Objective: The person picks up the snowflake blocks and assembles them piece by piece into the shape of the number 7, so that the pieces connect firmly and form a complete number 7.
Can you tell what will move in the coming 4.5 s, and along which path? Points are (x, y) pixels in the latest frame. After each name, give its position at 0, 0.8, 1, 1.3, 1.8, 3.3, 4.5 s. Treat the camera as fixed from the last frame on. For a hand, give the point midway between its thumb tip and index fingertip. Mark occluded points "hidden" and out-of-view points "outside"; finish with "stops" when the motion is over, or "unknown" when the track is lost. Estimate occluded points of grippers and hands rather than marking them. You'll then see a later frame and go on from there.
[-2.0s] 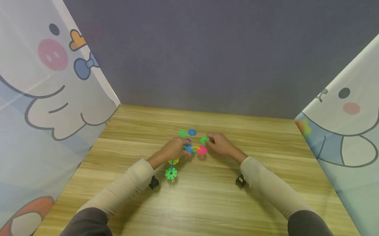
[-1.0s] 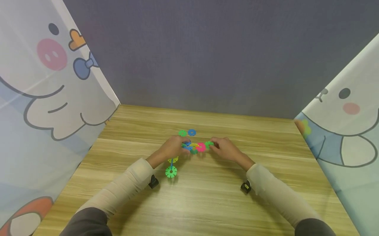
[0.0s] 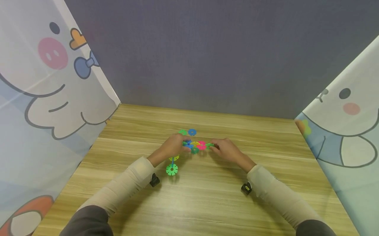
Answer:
multicolored snowflake block assembly: (188, 144) (188, 145) (188, 145) (187, 145) (190, 146) (186, 150) (176, 149)
light green snowflake block: (209, 146) (208, 146) (208, 146) (207, 147) (205, 149) (197, 151) (187, 151)
left hand: (191, 147) (192, 147) (191, 147) (190, 148) (193, 148) (192, 155) (180, 154)
right hand: (210, 149) (208, 150) (208, 150) (206, 150) (204, 152) (202, 146) (193, 150)

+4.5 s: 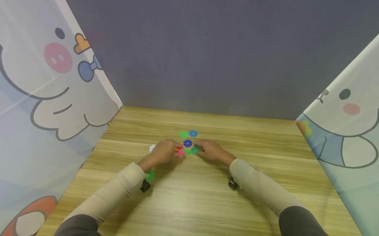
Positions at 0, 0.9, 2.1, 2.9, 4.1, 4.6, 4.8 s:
right hand: (194, 151) (200, 152) (197, 150) (198, 150) (195, 140) (190, 140) (189, 141)

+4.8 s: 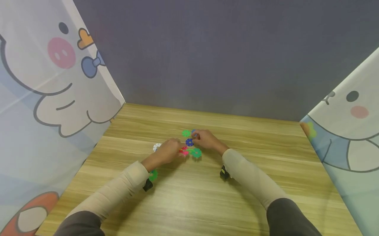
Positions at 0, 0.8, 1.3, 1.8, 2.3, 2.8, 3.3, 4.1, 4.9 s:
dark blue snowflake block: (189, 142) (190, 142) (190, 142) (192, 141) (193, 141) (196, 142) (201, 141) (208, 147) (207, 148)
right hand: (191, 140) (189, 143) (190, 144) (192, 143) (193, 144) (195, 145) (201, 145) (207, 151) (207, 153)

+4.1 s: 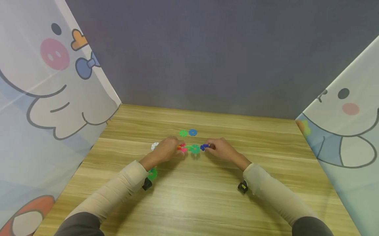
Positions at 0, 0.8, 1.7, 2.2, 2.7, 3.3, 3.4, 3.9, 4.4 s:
multicolored snowflake block assembly: (179, 148) (179, 147) (180, 147) (180, 146) (180, 146) (168, 140) (167, 140) (165, 142) (162, 142)
dark blue snowflake block: (204, 147) (203, 148) (203, 148) (203, 146) (202, 148) (200, 146) (199, 146) (196, 147) (195, 147)
left hand: (183, 153) (183, 151) (184, 151) (185, 151) (184, 150) (190, 147) stops
right hand: (204, 151) (204, 152) (203, 152) (202, 151) (201, 152) (199, 150) (199, 150) (195, 152) (196, 149)

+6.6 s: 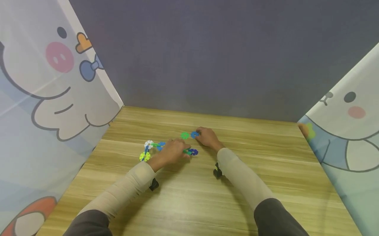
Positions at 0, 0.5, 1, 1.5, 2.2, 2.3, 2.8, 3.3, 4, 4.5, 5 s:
light blue snowflake block: (195, 134) (196, 135) (198, 136) (201, 139) (202, 146) (202, 147) (202, 150) stops
right hand: (195, 135) (197, 138) (198, 138) (200, 138) (202, 145) (202, 146) (201, 150) (201, 151) (200, 148) (200, 150) (199, 147)

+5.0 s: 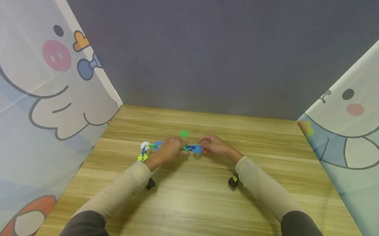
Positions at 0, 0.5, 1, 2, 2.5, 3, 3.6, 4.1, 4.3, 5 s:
light green snowflake block: (184, 134) (184, 134) (184, 134) (183, 133) (185, 134) (188, 133) (197, 136) (202, 144) (204, 147) (205, 151)
right hand: (198, 145) (194, 137) (189, 133) (185, 134) (187, 135) (188, 136) (198, 139) (202, 148) (204, 149) (206, 155)

